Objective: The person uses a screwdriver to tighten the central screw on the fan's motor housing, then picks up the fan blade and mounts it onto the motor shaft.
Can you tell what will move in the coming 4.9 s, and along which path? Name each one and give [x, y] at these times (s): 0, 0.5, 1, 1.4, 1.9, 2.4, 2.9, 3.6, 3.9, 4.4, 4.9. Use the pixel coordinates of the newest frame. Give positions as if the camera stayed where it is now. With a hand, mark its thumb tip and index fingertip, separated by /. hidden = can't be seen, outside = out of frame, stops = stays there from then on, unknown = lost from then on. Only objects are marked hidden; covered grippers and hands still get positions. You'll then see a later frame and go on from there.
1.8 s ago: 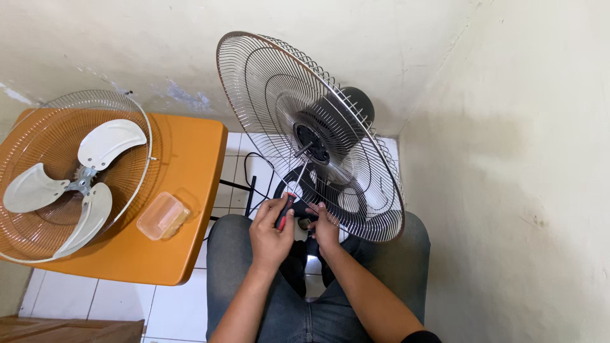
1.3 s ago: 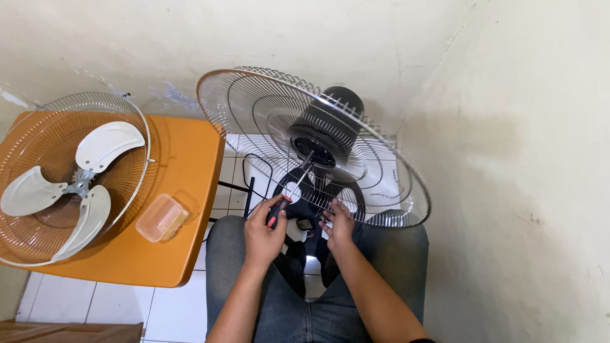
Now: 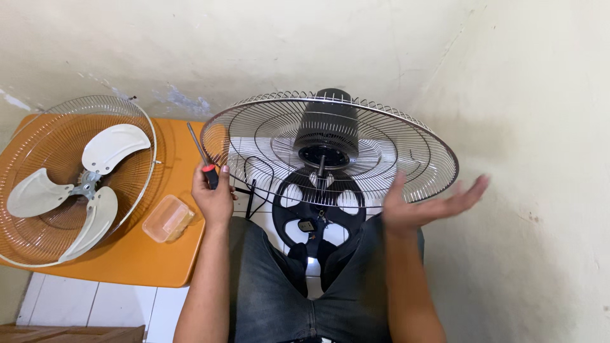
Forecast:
red and black screwdriver: [206, 164] [198, 163] [268, 219] [302, 204] stops
left hand: [226, 167]/[213, 159] [214, 161]/[216, 164] [275, 223]/[267, 211] [303, 217]/[297, 200] stops
right hand: [402, 172]/[470, 192] [419, 156]/[464, 158] [414, 161]/[476, 158] [404, 174]/[474, 171] [400, 181]/[467, 180] stops

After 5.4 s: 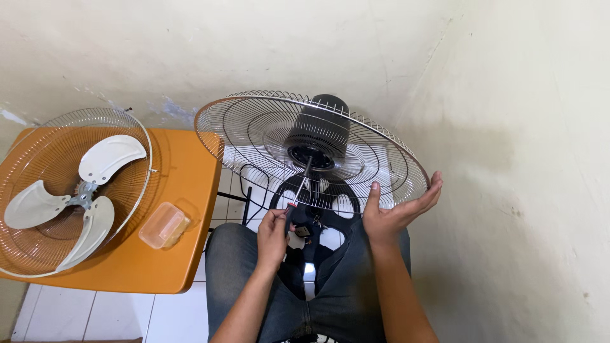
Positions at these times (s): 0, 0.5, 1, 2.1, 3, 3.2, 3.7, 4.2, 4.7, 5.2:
right hand: [377, 182]/[440, 184] [341, 195]/[381, 182] [321, 172]/[305, 156] [316, 173]/[305, 156] stops

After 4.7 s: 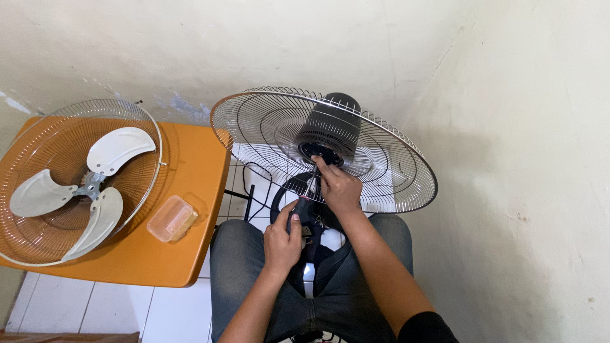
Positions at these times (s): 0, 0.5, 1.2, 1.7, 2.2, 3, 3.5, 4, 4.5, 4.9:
left hand: [297, 215]/[296, 200] [291, 210]/[293, 201] [301, 209]/[297, 192] [291, 207]/[294, 193] [289, 207]/[290, 201] [303, 223]/[294, 207] [297, 225]/[298, 223] [308, 230]/[298, 218] [305, 229]/[294, 217] [295, 223]/[296, 216]
right hand: [324, 173]/[314, 155] [323, 172]/[315, 155] [324, 172]/[315, 153] [323, 172]/[314, 154] [321, 171]/[313, 155] [306, 208]/[300, 211] [308, 209]/[296, 208] [307, 208]/[298, 202] [303, 210]/[298, 207] [308, 208]/[295, 206]

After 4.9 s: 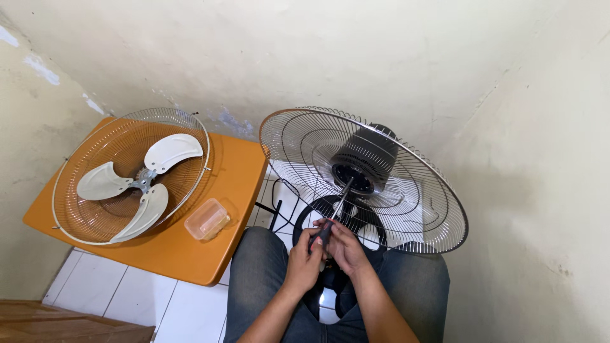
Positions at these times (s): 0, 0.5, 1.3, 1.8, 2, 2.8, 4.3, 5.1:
left hand: [320, 238]/[322, 232] [326, 239]/[325, 231] [324, 239]/[324, 230] [329, 243]/[325, 229] [326, 242]/[323, 229] [334, 245]/[326, 227] [335, 247]/[329, 233] [323, 242]/[335, 244]

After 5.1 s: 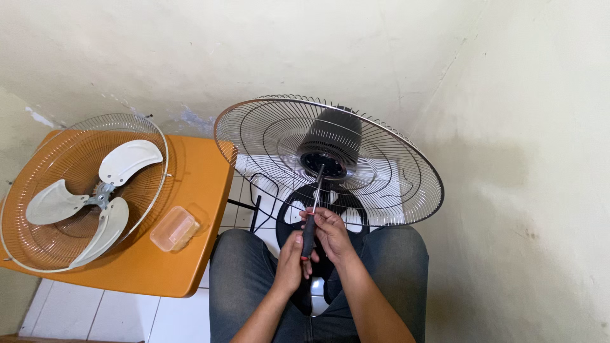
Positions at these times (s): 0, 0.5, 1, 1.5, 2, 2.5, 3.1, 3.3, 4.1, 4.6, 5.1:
left hand: [299, 236]/[313, 236] [322, 244]/[318, 237] [318, 245]/[311, 234] [310, 239]/[314, 230] [306, 236]/[303, 221] [322, 239]/[316, 225] [315, 243]/[312, 230] [319, 245]/[310, 228] [312, 247]/[318, 236] [312, 243]/[309, 223] [318, 248]/[308, 222]
right hand: [316, 215]/[309, 211] [316, 217]/[309, 206] [318, 214]/[311, 206] [320, 216]/[322, 206] [346, 200]/[337, 193] [316, 215]/[318, 215] [324, 209]/[310, 207] [313, 217]/[314, 212] [323, 217]/[311, 203] [315, 223]/[312, 208] [315, 217]/[319, 212]

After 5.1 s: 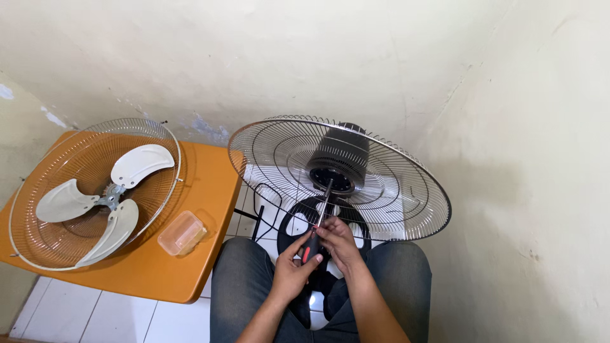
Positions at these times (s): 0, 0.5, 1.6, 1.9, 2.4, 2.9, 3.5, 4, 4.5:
left hand: [320, 259]/[311, 232] [314, 258]/[308, 229] [309, 251]/[317, 251] [320, 258]/[312, 247] [313, 253]/[311, 239] [311, 249]/[316, 240] [308, 248]/[318, 247] [320, 250]/[313, 244] [305, 243]/[311, 236]
right hand: [318, 228]/[322, 223] [325, 228]/[326, 215] [319, 232]/[315, 212] [317, 228]/[317, 217] [318, 231]/[315, 216] [319, 233]/[315, 216] [319, 232]/[314, 214] [319, 229]/[318, 225] [320, 228]/[313, 223]

